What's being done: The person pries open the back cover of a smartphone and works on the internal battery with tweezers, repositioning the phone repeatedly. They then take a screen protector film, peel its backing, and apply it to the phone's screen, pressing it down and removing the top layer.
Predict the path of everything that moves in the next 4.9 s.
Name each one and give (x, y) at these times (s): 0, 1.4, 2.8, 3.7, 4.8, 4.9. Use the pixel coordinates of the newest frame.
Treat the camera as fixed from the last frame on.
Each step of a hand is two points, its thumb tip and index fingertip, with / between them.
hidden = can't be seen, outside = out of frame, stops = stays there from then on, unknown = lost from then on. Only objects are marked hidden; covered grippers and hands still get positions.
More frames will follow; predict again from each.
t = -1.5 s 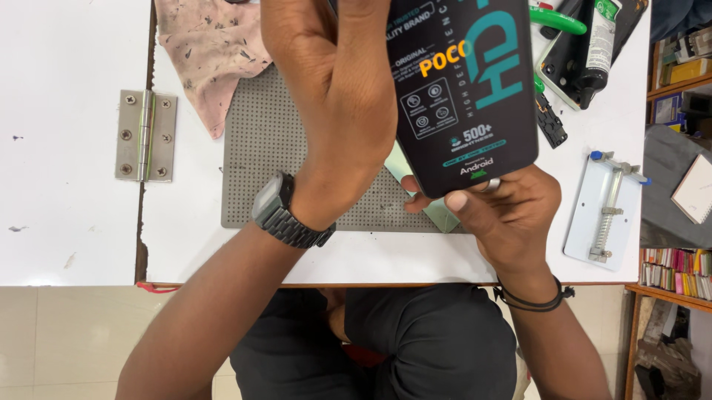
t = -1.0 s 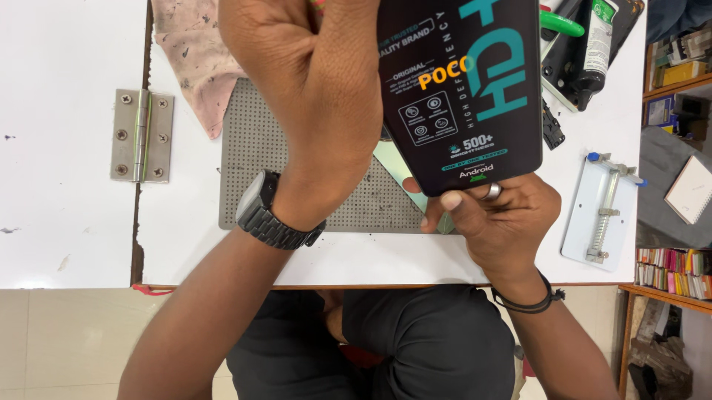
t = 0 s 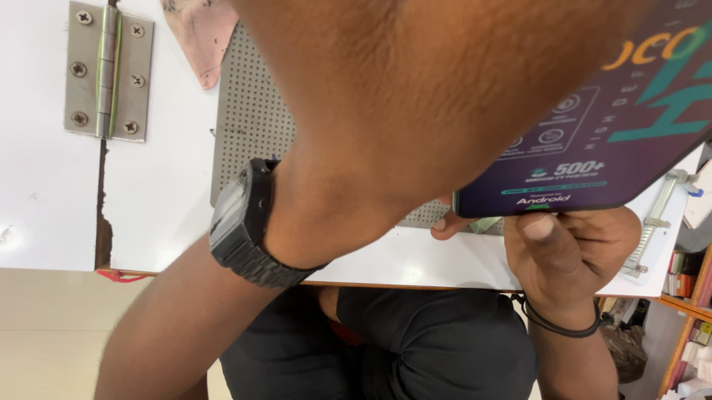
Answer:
smartphone with black printed screen film: (612, 89) outside outside outside hidden hidden
right hand: (540, 214)/(510, 183) (555, 165)/(525, 137) (518, 184)/(587, 113) (547, 173)/(586, 119) unknown

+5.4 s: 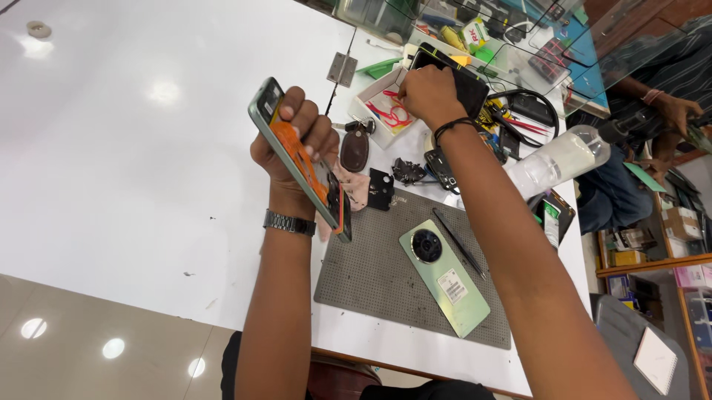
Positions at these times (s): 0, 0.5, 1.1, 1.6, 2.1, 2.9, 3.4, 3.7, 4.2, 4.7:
smartphone with black printed screen film: (300, 161) (299, 165) (415, 213) (449, 240) (446, 248) (458, 277) (455, 278) (458, 258) (485, 242) (478, 249)
red and yellow rubber band: hidden hidden (473, 170) (490, 195) (519, 211) (572, 242) (544, 244) (566, 243) (510, 245) (515, 230)
left hand: (262, 124)/(285, 115) (257, 148)/(291, 131) (408, 172)/(446, 173) (470, 205)/(487, 191) (461, 210)/(467, 215) (481, 248)/(485, 246) (480, 251)/(485, 260) (493, 233)/(487, 230) (494, 257)/(489, 230) (500, 270)/(501, 220)
right hand: (402, 100)/(397, 98) (394, 104)/(398, 102) (493, 175)/(489, 174) (495, 209)/(499, 205) (487, 229)/(474, 226) (579, 242)/(623, 244) (541, 243)/(547, 206) (587, 272)/(548, 187) (481, 258)/(502, 232) (491, 229)/(508, 228)

